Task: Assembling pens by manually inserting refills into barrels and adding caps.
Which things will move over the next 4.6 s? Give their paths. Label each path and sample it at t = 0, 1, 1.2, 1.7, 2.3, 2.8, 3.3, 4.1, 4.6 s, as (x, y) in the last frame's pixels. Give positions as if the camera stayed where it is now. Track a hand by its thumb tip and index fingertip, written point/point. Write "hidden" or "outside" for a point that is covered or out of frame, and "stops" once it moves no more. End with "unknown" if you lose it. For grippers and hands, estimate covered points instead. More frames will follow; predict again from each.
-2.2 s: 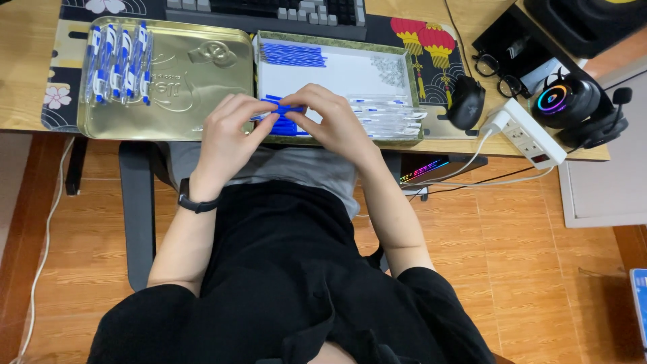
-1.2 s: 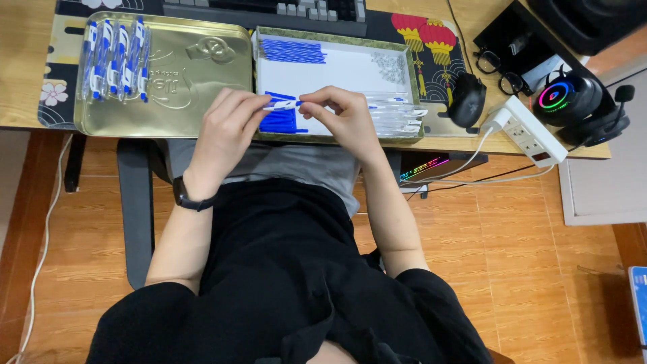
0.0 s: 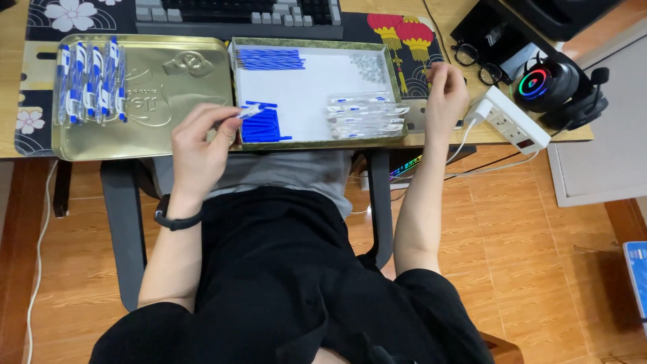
clear pen with white clip: (222, 121) (195, 101) (189, 101) (187, 96) (125, 99) (89, 65) (131, 75) (105, 70) (105, 65)
blue pen plunger cap: (262, 106) (158, 62) (148, 62) (156, 56) (128, 46) (107, 38) (140, 36) hidden hidden
left hand: (239, 118)/(240, 112) (198, 95)/(144, 57) (190, 94)/(128, 57) (196, 94)/(151, 58) (130, 83)/(83, 48) (114, 44)/(104, 27) (133, 68)/(135, 60) (116, 82)/(130, 82) (118, 76)/(124, 77)
right hand: (442, 66)/(429, 67) (437, 93)/(450, 72) (438, 92)/(453, 73) (437, 95)/(452, 74) (436, 92)/(451, 77) (435, 91)/(448, 76) (434, 90)/(447, 75) (433, 90)/(446, 74) (450, 74)/(458, 57)

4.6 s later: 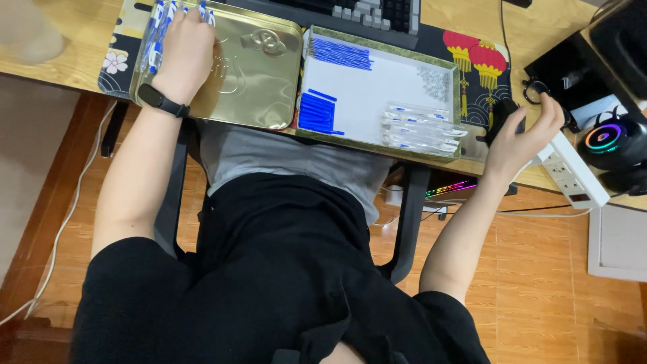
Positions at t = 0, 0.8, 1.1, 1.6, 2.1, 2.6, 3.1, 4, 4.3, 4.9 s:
clear pen with white clip: (199, 28) (217, 45) stops
clear pen with white clip: hidden (426, 110) (426, 109) (423, 108) (393, 76) (324, 77) (280, 82) (259, 101) (282, 104) (308, 118)
small metal spring: hidden hidden hidden hidden hidden hidden hidden hidden (429, 67) (348, 117)
left hand: (203, 41)/(208, 42) (253, 45)/(257, 40) (268, 51)/(270, 48) (272, 56)/(274, 55) (341, 88)/(346, 86) (302, 90)/(305, 71) (263, 74)/(263, 68) (272, 82)/(275, 80) (304, 110)/(301, 102) (322, 118)/(329, 115)
right hand: (529, 109)/(542, 93) (432, 106)/(443, 101) (433, 108)/(441, 101) (424, 101)/(417, 105) (393, 82)/(386, 62) (419, 78)/(420, 68) (446, 78)/(453, 90) (438, 81)/(437, 85) (432, 69)/(429, 67) (350, 120)/(348, 117)

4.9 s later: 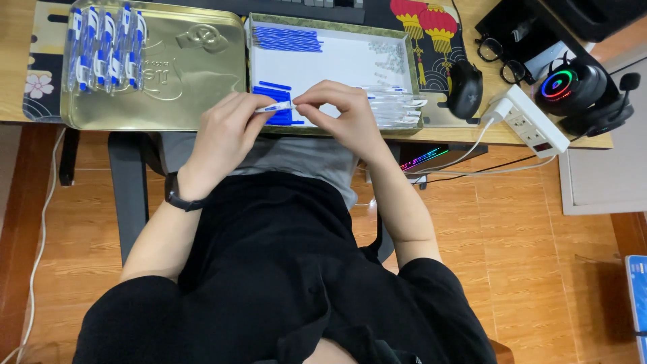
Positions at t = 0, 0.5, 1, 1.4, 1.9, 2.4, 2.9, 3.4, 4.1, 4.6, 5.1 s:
clear pen with white clip: (253, 111) (251, 111) (219, 93) (213, 89) (210, 89) (212, 91) (216, 90) (217, 92) (224, 94) stops
blue ink refill: hidden hidden hidden hidden hidden (293, 44) (303, 58) (294, 65) (272, 76) hidden hidden
blue pen plunger cap: (275, 85) (275, 85) (275, 85) (275, 85) (275, 85) (275, 85) (275, 85) (275, 85) (275, 85) (272, 85) (287, 71)
left hand: (268, 109)/(274, 104) (265, 108)/(274, 105) (239, 92)/(242, 81) (232, 86)/(232, 74) (229, 87)/(230, 75) (236, 88)/(232, 76) (236, 88)/(240, 72) (236, 89)/(242, 73) (247, 93)/(249, 77) stops
right hand: (296, 107)/(292, 104) (290, 104)/(285, 101) (298, 58)/(300, 73) (299, 44)/(295, 44) (301, 38)/(294, 38) (311, 42)/(305, 41) (311, 57)/(308, 62) (303, 61)/(300, 66) (296, 55)/(282, 30) (278, 82)/(277, 85) (291, 70)/(291, 74)

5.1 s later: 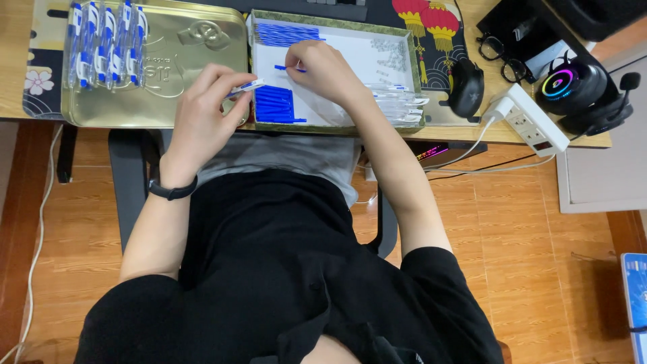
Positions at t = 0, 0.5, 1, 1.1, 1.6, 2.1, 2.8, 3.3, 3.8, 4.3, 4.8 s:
clear pen with white clip: (226, 94) (232, 97) (231, 97) (232, 98) (241, 100) (254, 107) (264, 124) (265, 132) (266, 117) (267, 123) (269, 128)
blue pen plunger cap: (289, 69) (291, 64) (285, 81) (286, 81) (277, 88) (301, 95) (303, 121) (308, 128) (306, 116) (294, 101) (282, 85)
left hand: (250, 92)/(252, 78) (256, 95)/(259, 79) (253, 94)/(256, 80) (253, 95)/(259, 81) (258, 95)/(264, 83) (266, 104)/(278, 95) (279, 123)/(289, 120) (288, 126)/(299, 121) (289, 120)/(289, 106) (286, 121)/(288, 113) (290, 128)/(297, 120)
right hand: (293, 68)/(293, 72) (297, 65)/(284, 62) (283, 80)/(271, 82) (284, 80)/(272, 83) (278, 90)/(268, 87) (303, 105)/(299, 78) (307, 120)/(296, 115) (305, 128)/(301, 121) (328, 110)/(299, 102) (310, 119)/(293, 116) (308, 133)/(301, 128)

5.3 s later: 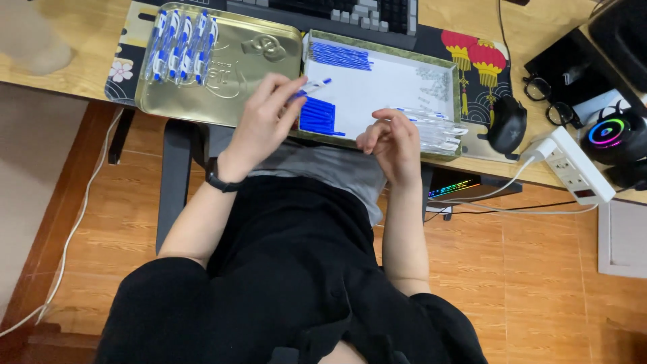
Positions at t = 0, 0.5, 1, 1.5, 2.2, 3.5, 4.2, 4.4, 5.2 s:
clear pen with white clip: (294, 97) (235, 67) (240, 58) (256, 68) (254, 63) (209, 40) (228, 49) stops
blue pen plunger cap: (327, 81) (257, 66) (258, 83) (259, 96) hidden hidden hidden (221, 78) (221, 78)
left hand: (302, 99)/(306, 82) (255, 66)/(252, 58) (232, 64)/(241, 59) (259, 102)/(261, 71) (237, 81)/(246, 76) (222, 59)/(214, 61) (262, 74)/(263, 68) (286, 92)/(288, 82) (295, 99)/(298, 91)
right hand: (396, 120)/(374, 113) (375, 118)/(362, 122) (371, 118)/(359, 124) (369, 120)/(354, 124) (366, 120)/(354, 124) (368, 119)/(355, 123) (439, 101)/(434, 99) (449, 106)/(445, 106) (430, 123)/(428, 116)

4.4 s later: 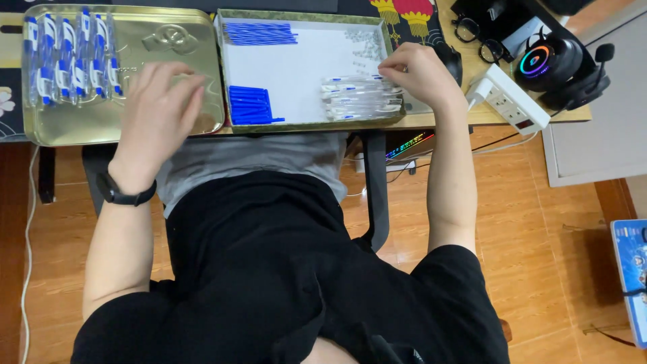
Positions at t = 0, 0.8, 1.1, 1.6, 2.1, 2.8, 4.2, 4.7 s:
clear pen barrel with white clip: hidden (351, 72) (351, 72) (357, 75) (294, 95) (191, 96) (228, 106) (223, 106)
left hand: (204, 91)/(203, 79) (214, 98)/(216, 88) (216, 98)/(217, 87) (217, 98)/(221, 87) (283, 96)/(286, 86) (185, 84)/(176, 85) (249, 106)/(244, 97) (241, 103)/(237, 97)
right hand: (383, 71)/(379, 72) (367, 93)/(364, 86) (366, 92)/(365, 89) (371, 80)/(370, 80) (295, 95)/(287, 92) (370, 53)/(363, 57) (281, 97)/(275, 97) (269, 97)/(264, 95)

